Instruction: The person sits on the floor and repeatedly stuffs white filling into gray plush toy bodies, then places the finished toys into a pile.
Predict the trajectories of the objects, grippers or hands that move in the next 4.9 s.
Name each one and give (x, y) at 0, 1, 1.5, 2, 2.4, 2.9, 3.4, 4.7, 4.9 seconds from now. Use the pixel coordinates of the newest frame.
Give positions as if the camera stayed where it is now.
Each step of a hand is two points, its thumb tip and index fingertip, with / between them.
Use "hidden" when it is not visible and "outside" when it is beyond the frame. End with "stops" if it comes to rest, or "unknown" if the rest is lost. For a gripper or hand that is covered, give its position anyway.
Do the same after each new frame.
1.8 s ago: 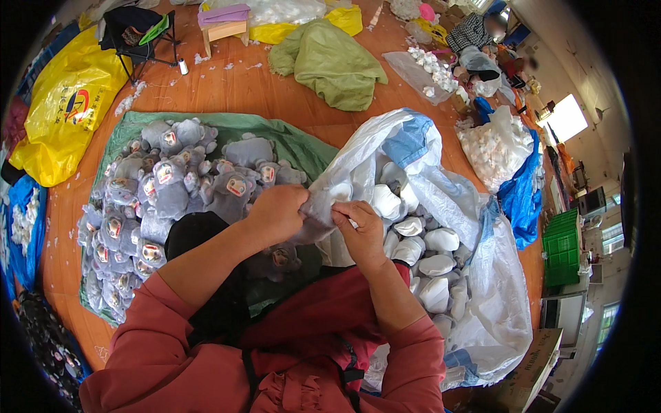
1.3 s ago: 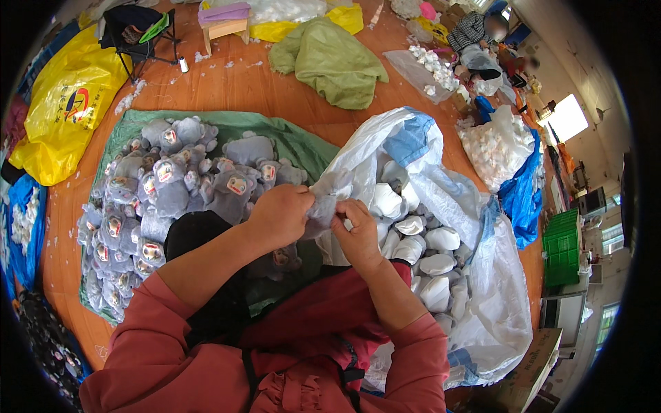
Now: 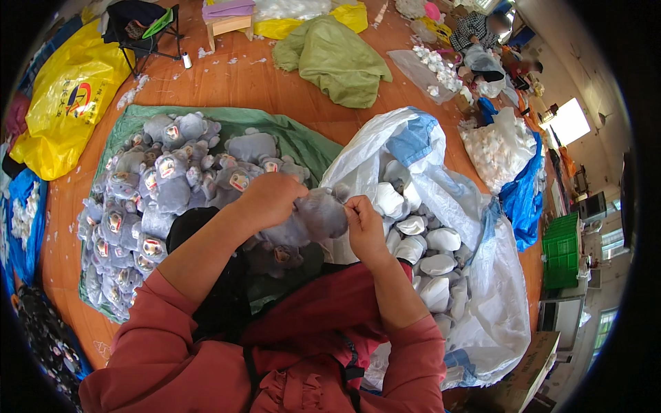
gray plush toy with white lining: (316, 215) (337, 203) (327, 199) (315, 203) (319, 204) (331, 203) (350, 189) hidden hidden
left hand: (288, 209)/(296, 201) (306, 200)/(325, 185) (299, 192)/(307, 182) (306, 185)/(315, 178) (312, 201)/(316, 193) (301, 204)/(311, 186) (318, 184)/(320, 156) (206, 173)/(205, 146) (279, 192)/(288, 170)
right hand: (347, 208)/(347, 208) (366, 200)/(358, 189) (359, 207)/(356, 202) (342, 226)/(340, 211) (325, 239)/(334, 196) (340, 232)/(341, 205) (395, 194)/(381, 186) (425, 273)/(422, 272) (399, 317)/(403, 318)

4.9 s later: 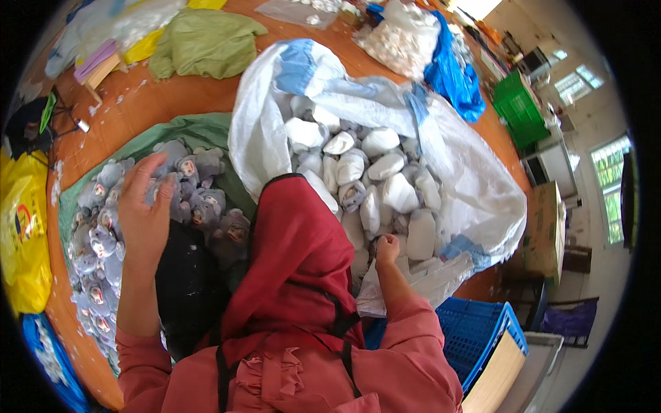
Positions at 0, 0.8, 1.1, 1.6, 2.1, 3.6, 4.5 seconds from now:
gray plush toy with white lining: hidden (346, 261) (349, 259) (392, 221) (232, 129) (240, 207) (259, 206)
left hand: (166, 180)/(163, 158) (227, 182)/(227, 171) (229, 179)/(230, 170) (244, 184)/(247, 173) (204, 144)/(185, 127) (229, 163)/(223, 164) (246, 191)/(226, 174)
right hand: (381, 235)/(386, 234) (346, 262)/(352, 264) (357, 259)/(357, 261) (399, 227)/(408, 229) (255, 144)/(274, 109) (244, 182)/(246, 155) (256, 174)/(256, 170)

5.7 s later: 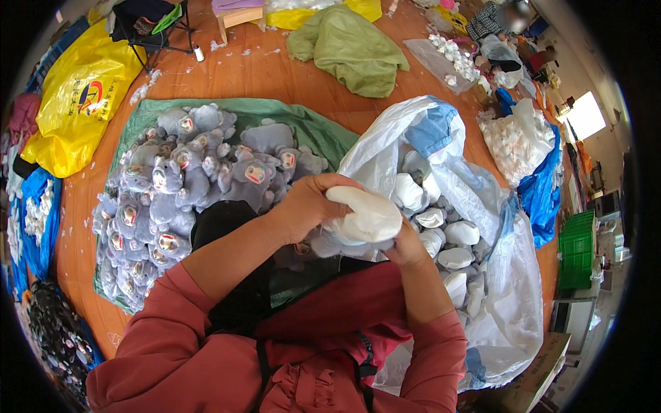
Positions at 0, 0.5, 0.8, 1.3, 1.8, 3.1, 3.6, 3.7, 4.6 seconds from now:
gray plush toy with white lining: (356, 221) (355, 225) (357, 225) (363, 210) (374, 208) (353, 217) (360, 212) (359, 212) (348, 213)
left hand: (350, 215)/(360, 190) (353, 227)/(367, 201) (362, 232)/(373, 200) (361, 226)/(376, 209) (369, 229)/(385, 205) (349, 227)/(364, 203) (352, 228)/(356, 189) (349, 227)/(351, 191) (342, 207)/(340, 183)
right hand: (379, 219)/(358, 192) (367, 224)/(366, 189) (361, 218)/(363, 194) (362, 214)/(363, 199) (373, 213)/(376, 193) (362, 221)/(369, 201) (371, 217)/(374, 203) (371, 217)/(373, 200) (340, 225)/(361, 184)

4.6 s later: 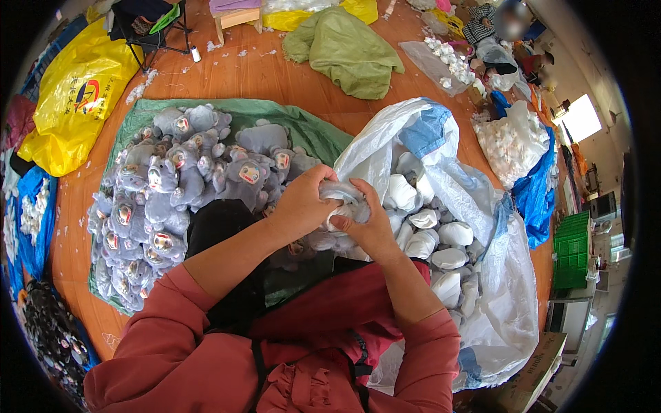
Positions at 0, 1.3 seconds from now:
gray plush toy with white lining: (340, 212) (387, 197)
left hand: (334, 206)/(332, 182) (342, 191)/(343, 174)
right hand: (332, 224)/(353, 183) (398, 179)/(381, 165)

